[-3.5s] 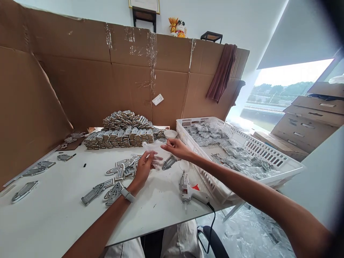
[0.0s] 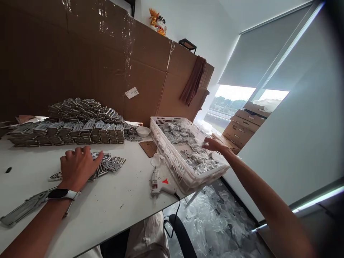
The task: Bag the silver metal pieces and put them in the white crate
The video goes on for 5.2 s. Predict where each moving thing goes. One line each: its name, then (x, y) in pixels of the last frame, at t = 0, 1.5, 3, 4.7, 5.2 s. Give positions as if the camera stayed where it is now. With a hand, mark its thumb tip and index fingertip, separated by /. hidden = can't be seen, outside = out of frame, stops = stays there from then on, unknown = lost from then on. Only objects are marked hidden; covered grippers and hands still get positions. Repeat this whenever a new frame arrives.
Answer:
clear plastic bag: (200, 142) (130, 154) (139, 147) (261, 149) (279, 238)
silver metal pieces: hidden (140, 152) (135, 157) (93, 147) (90, 149)
left hand: (101, 153)/(87, 153) (116, 154)/(114, 154) (116, 148)/(128, 150) (99, 147)/(93, 150) (94, 150)/(87, 154)
right hand: (202, 145)/(204, 142) (130, 145)/(136, 148) (136, 131)/(136, 137) (238, 130)/(238, 131) (220, 158)/(215, 154)

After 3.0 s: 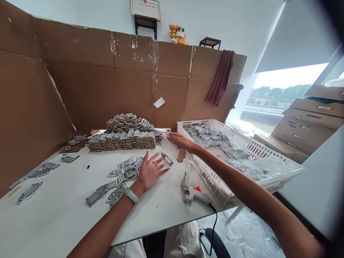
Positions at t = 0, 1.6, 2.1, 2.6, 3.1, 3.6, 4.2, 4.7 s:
clear plastic bag: (169, 150) outside outside hidden hidden hidden hidden hidden
silver metal pieces: (167, 159) (134, 150) (132, 152) hidden hidden hidden hidden hidden
left hand: (150, 151)/(160, 153) (138, 150)/(134, 152) (135, 153)/(131, 156) (134, 153)/(130, 152) (133, 155)/(129, 153) (150, 145)/(153, 149) (140, 152)/(142, 148) (136, 156)/(136, 150)
right hand: (166, 135)/(166, 141) (296, 128)/(297, 129) (270, 165)/(261, 159) unknown

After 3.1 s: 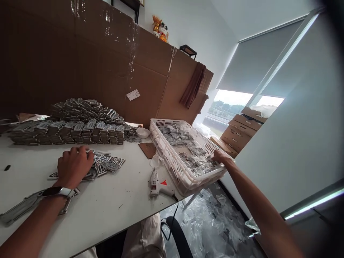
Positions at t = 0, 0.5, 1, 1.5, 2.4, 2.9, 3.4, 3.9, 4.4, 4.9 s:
clear plastic bag with metal pieces: hidden hidden hidden hidden (145, 128) (137, 148) (138, 145) (144, 137) (142, 157) (131, 155)
left hand: (90, 153)/(85, 152) (117, 142)/(120, 147) (101, 150)/(105, 145) (95, 155)/(95, 148) (128, 150)/(127, 143) (130, 157)/(129, 160) (118, 158)/(125, 158) (111, 148)/(111, 147) (129, 154)/(137, 157) (122, 150)/(123, 153)

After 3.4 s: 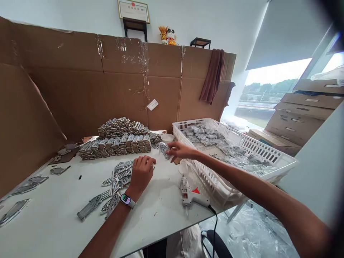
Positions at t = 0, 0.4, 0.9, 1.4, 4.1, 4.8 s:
clear plastic bag with metal pieces: (164, 150) (168, 142) (169, 162) (158, 161) hidden hidden
clear plastic bag: hidden hidden hidden hidden (198, 124) (157, 161)
silver metal pieces: hidden hidden hidden hidden (197, 126) (157, 164)
left hand: (149, 164)/(154, 164) (141, 156)/(142, 155) (157, 160)/(165, 162) (149, 157)/(152, 159) (137, 157)/(138, 154) (157, 161)/(158, 159)
right hand: (163, 155)/(164, 154) (170, 145)/(169, 143) (158, 141)/(158, 144) (154, 154)/(161, 156) (195, 118)/(196, 123) (153, 160)/(160, 163)

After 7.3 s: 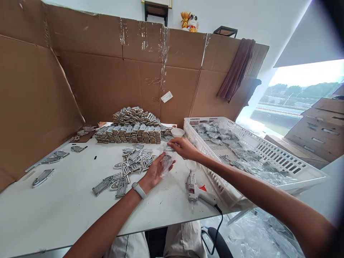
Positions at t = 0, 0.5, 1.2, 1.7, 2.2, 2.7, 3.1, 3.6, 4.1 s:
clear plastic bag: (166, 159) (166, 159) (167, 160) (167, 160) (167, 158) (169, 152) (171, 146) (175, 142) (204, 126)
silver metal pieces: (166, 163) (166, 162) (167, 163) (167, 163) (166, 163) (167, 163) (166, 162) (167, 161) (155, 154)
left hand: (165, 153)/(168, 153) (165, 153)/(168, 154) (165, 153)/(168, 154) (165, 154)/(168, 154) (165, 154)/(168, 153) (166, 153)/(168, 154) (165, 152)/(168, 153) (164, 152)/(167, 153) (165, 151)/(162, 150)
right hand: (167, 143)/(169, 149) (167, 143)/(168, 148) (167, 143)/(168, 148) (168, 143)/(169, 148) (168, 143)/(168, 148) (170, 138)/(171, 142) (172, 136)/(171, 141) (174, 132)/(174, 137) (215, 103)/(210, 105)

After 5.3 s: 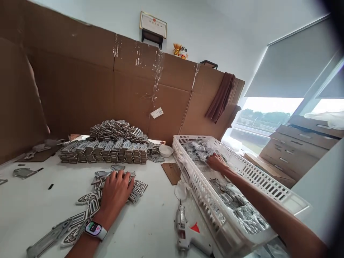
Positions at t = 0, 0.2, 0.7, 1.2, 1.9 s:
clear plastic bag with metal pieces: (206, 156) (199, 155) (159, 174) (158, 185) (167, 177)
left hand: (132, 179)/(130, 179) (138, 178)/(136, 175) (154, 175)/(159, 178) (159, 182)/(162, 183) (161, 188)/(161, 179)
right hand: (205, 162)/(208, 164) (200, 152)/(205, 158) (155, 175)/(167, 179) (155, 193)/(168, 184) (161, 192)/(161, 173)

